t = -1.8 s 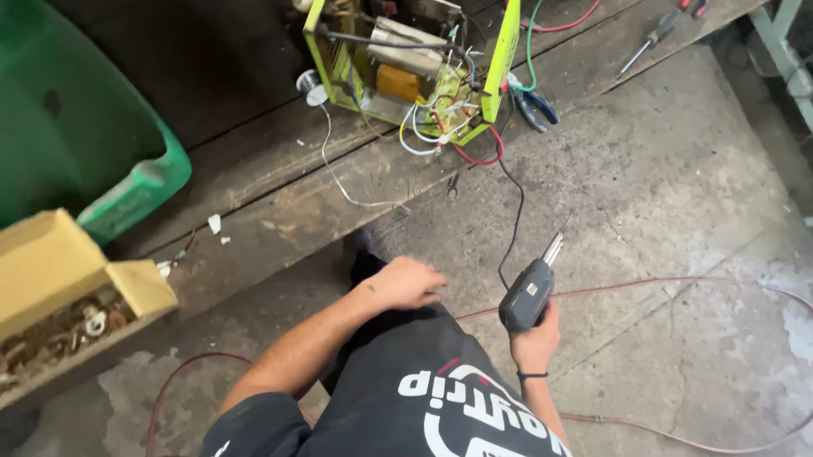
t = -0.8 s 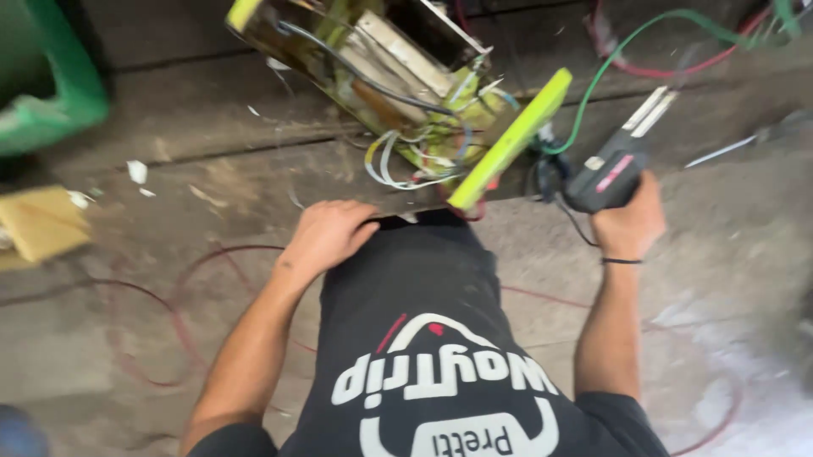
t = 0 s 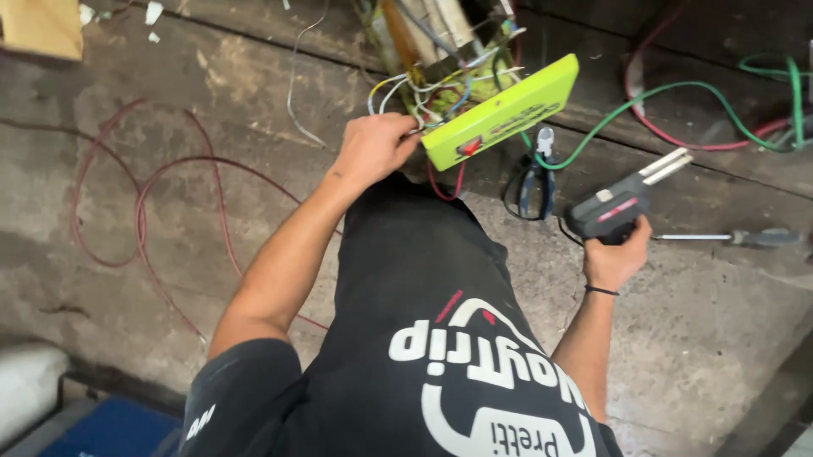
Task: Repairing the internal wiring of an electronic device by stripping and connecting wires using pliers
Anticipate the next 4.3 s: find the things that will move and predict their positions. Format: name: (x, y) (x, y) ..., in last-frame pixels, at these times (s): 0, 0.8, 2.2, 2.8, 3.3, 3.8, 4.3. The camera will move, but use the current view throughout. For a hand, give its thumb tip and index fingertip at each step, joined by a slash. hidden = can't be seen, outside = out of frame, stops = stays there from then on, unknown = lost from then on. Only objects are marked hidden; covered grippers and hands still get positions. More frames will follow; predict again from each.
black soldering gun: (610, 208) (572, 231) (607, 228) (602, 213) (595, 199) stops
solder wire on a small spool: (292, 83) (292, 83) (292, 83) (311, 136) (280, 5) (297, 13) outside
left hand: (417, 140)/(410, 137) (401, 130)/(387, 135) (353, 116)/(362, 112) (303, 135)/(305, 132) (264, 59)/(279, 60) (302, 122)/(314, 117) (317, 112)/(325, 113)
right hand: (592, 228)/(633, 210) (543, 237)/(589, 235) (578, 241)/(631, 231) (567, 225)/(626, 221) (496, 202)/(513, 189) (384, 189)/(385, 180) (393, 214)/(399, 205)

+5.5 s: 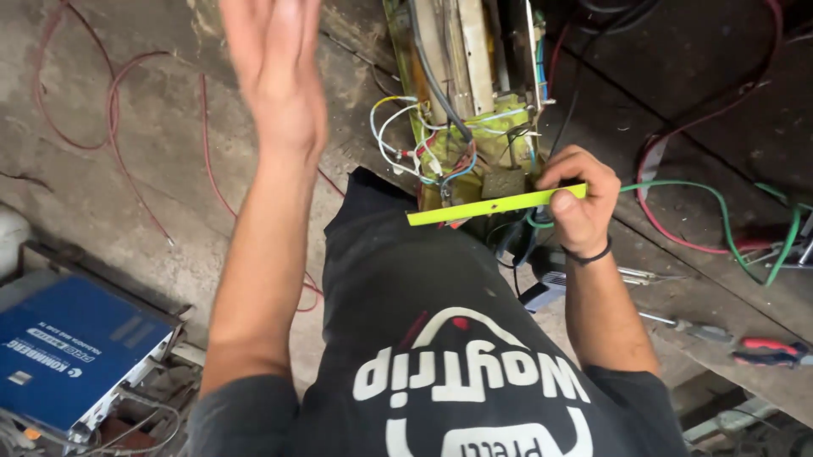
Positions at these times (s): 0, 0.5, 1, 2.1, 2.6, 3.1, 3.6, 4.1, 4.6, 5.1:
lime-green open electronic device: (476, 89) (465, 72) (410, 42) (393, 84) stops
right hand: (562, 195)/(543, 187) (554, 191)/(560, 200) (411, 199)/(418, 207) (423, 143)/(423, 141) (431, 133)/(435, 152) (451, 146)/(442, 139) (430, 134)/(441, 153) (436, 140)/(432, 139) (424, 139)/(420, 146) (429, 126)/(426, 126)

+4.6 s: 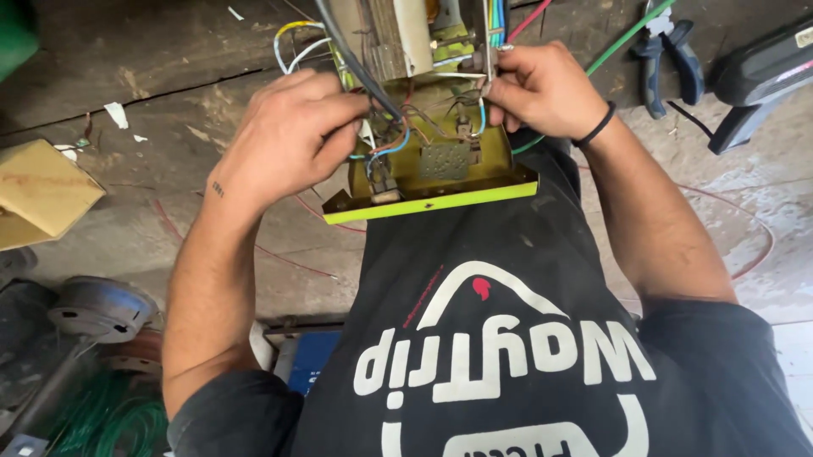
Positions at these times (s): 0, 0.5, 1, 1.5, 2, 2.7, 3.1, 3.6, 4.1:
blue-handled cutting pliers: (666, 53) (666, 53) (666, 53) (666, 53) (667, 44) (559, 58) (550, 70) (547, 77) (545, 69)
left hand: (357, 124)/(365, 110) (381, 117)/(425, 85) (427, 97)/(443, 75) (385, 110)/(445, 79) (378, 120)/(435, 81) (397, 109)/(431, 76) (371, 107)/(431, 76) (378, 102)/(432, 75) (379, 106)/(437, 74)
right hand: (482, 83)/(484, 94) (479, 66)/(474, 68) (474, 84)/(471, 77) (575, 49)/(575, 44) (642, 72)/(689, 46) (586, 91)/(589, 43) (579, 104)/(573, 48) (573, 105)/(564, 48) (572, 93)/(567, 38)

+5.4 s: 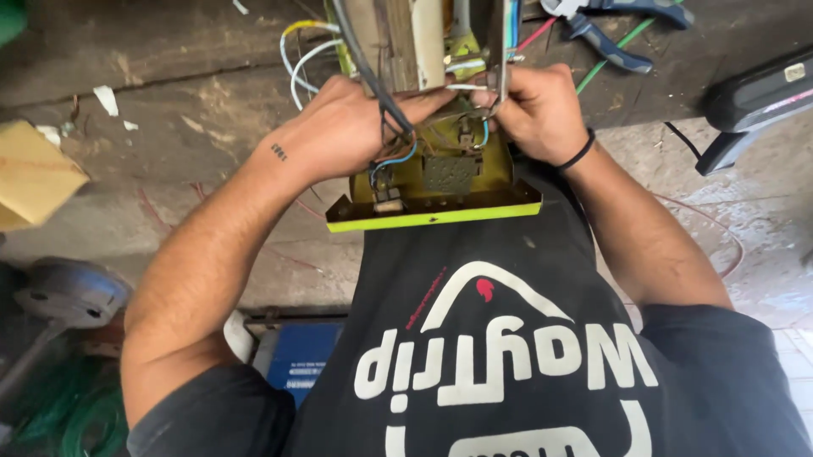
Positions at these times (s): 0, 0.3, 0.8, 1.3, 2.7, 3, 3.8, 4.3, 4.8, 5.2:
blue-handled cutting pliers: (603, 23) (603, 23) (603, 23) (603, 23) (603, 23) (603, 23) (603, 23) (592, 30) (571, 97) (530, 95)
right hand: (473, 96)/(471, 96) (488, 117)/(500, 126) (701, 3)/outside (489, 96)/(514, 100) (498, 122)/(501, 125) (515, 133)/(522, 137) (718, 39)/(724, 44) (586, 69)/(641, 7) (609, 137)/(606, 88) (589, 114)/(581, 62)

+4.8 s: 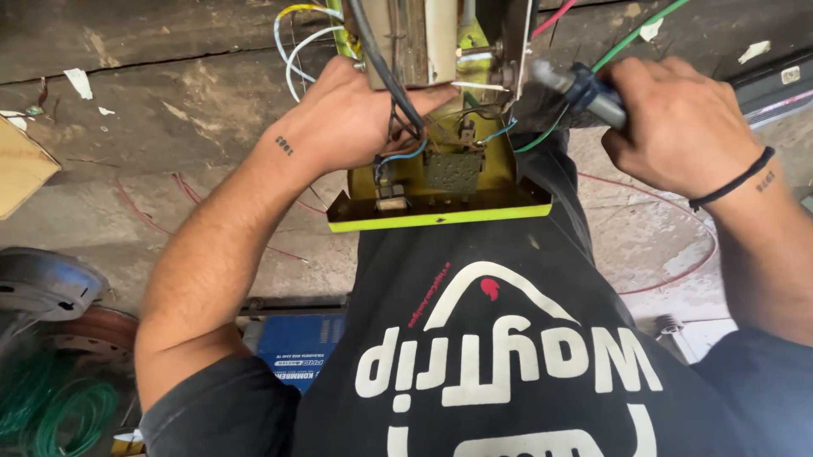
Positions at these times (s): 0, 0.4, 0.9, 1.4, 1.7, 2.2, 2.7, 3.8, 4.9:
blue-handled cutting pliers: (589, 93) (549, 90) (552, 90) (557, 92) (551, 100) (560, 101) (560, 90) (649, 122) (559, 77)
left hand: (405, 124)/(449, 90) (405, 121)/(446, 87) (407, 118)/(450, 90) (410, 117)/(455, 88) (412, 117)/(453, 87) (412, 120)/(455, 84) (409, 120)/(452, 89) (595, 183)/(542, 120) (552, 43)/(541, 26)
right hand: (619, 134)/(617, 83) (602, 110)/(594, 56) (607, 107)/(594, 52) (592, 127)/(596, 71) (587, 134)/(585, 83) (607, 140)/(584, 118) (610, 118)/(557, 69) (681, 124)/(653, 83) (624, 76)/(591, 24)

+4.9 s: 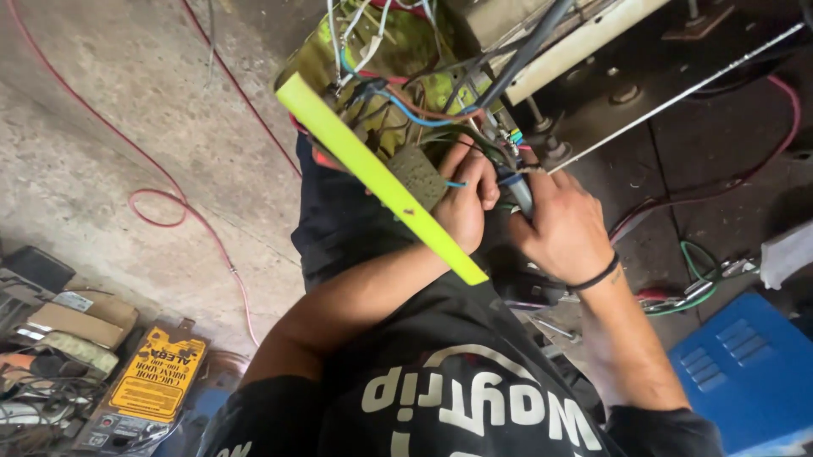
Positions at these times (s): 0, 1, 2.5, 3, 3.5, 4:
blue-handled cutting pliers: (514, 182) (516, 181) (509, 188) (536, 198) (542, 210) (546, 209)
left hand: (480, 156)/(482, 137) (477, 167)/(478, 127) (493, 190)/(495, 143) (467, 153)/(481, 147) (477, 154)/(472, 146) (472, 167)/(477, 150)
right hand: (515, 221)/(524, 169) (531, 210)/(547, 170) (516, 219)/(528, 182) (537, 238)/(532, 204) (546, 240)/(537, 208) (548, 237)/(549, 195)

